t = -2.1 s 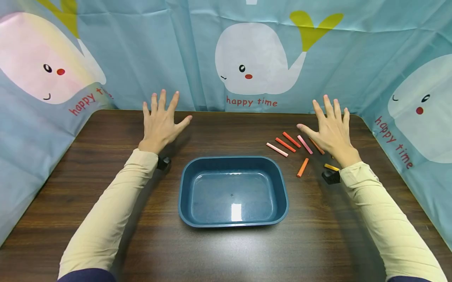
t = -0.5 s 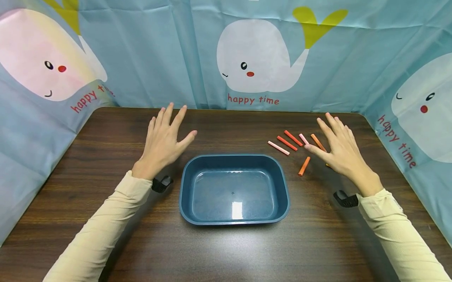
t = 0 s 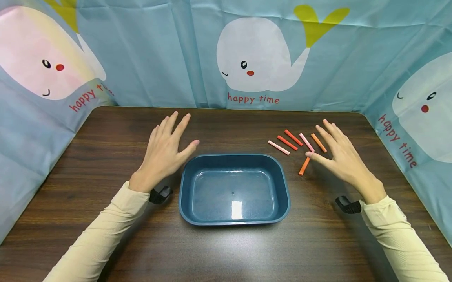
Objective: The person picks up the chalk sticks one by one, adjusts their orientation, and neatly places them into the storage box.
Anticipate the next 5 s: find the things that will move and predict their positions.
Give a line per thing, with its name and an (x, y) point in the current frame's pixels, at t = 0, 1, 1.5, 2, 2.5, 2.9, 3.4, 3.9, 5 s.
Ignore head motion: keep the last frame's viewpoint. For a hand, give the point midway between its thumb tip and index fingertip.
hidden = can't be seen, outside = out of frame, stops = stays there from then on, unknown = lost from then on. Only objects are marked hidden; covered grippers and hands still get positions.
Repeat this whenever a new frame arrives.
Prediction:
dark orange chalk stick: (304, 166) (304, 166) (304, 166) (304, 166) (304, 166) (304, 166) (303, 168) (303, 167) (294, 160)
left hand: (187, 128) (198, 155) (199, 163) stops
right hand: (310, 140) (304, 153) (301, 160) (300, 163) (300, 165) (300, 166) (300, 170) (302, 169) (293, 164)

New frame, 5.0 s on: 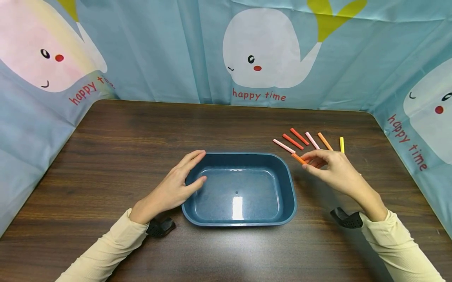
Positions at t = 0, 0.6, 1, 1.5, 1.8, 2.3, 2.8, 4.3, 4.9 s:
dark orange chalk stick: (301, 161) (291, 159) (280, 162) (266, 163) (259, 163) (250, 167) (244, 170) (240, 173) (241, 173)
right hand: (300, 165) (289, 164) (278, 166) (263, 166) (256, 166) (246, 170) (239, 173) stops

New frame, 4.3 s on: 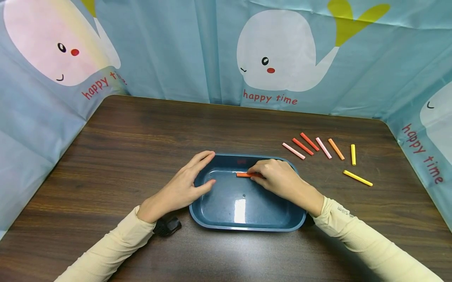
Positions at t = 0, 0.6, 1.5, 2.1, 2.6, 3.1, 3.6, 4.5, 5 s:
right hand: (245, 177) (246, 177) (254, 175) (275, 168) (293, 160) (303, 160) (312, 158) (325, 152) (329, 151)

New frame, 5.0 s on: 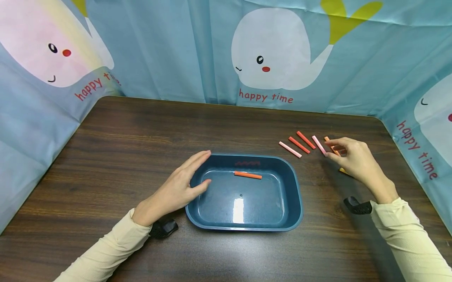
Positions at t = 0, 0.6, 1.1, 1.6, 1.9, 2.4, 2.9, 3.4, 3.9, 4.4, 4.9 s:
light orange chalk stick: (332, 146) (332, 146) (332, 146) (331, 146) (330, 147) (329, 146) (326, 149) (314, 152) (302, 156) (290, 161) (277, 166)
right hand: (325, 149) (327, 147) (327, 146) (329, 146) (327, 147) (328, 147) (325, 149) (312, 152) (300, 158) (287, 162) (274, 167)

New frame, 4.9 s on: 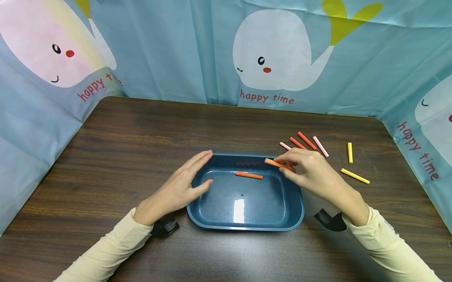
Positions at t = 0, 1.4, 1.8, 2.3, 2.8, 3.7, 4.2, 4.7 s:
light orange chalk stick: (278, 165) (254, 177) (252, 178) stops
right hand: (275, 167) (248, 179) (246, 180) (243, 181) (242, 181) (242, 180) (246, 177) (255, 176)

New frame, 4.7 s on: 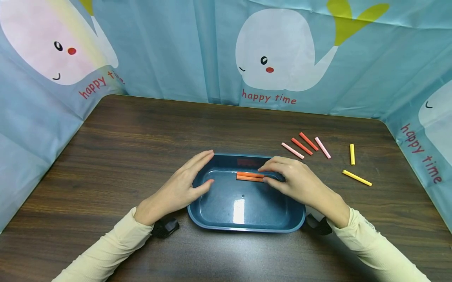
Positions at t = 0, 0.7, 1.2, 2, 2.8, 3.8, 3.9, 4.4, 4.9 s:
yellow chalk stick: (357, 178) (357, 178) (357, 178) (357, 178) (357, 178) (354, 175) (354, 175) (353, 174) (348, 171)
right hand: (257, 177) (283, 169) (297, 169) (318, 169) (330, 171) (346, 176) (347, 176) (347, 174) (343, 170)

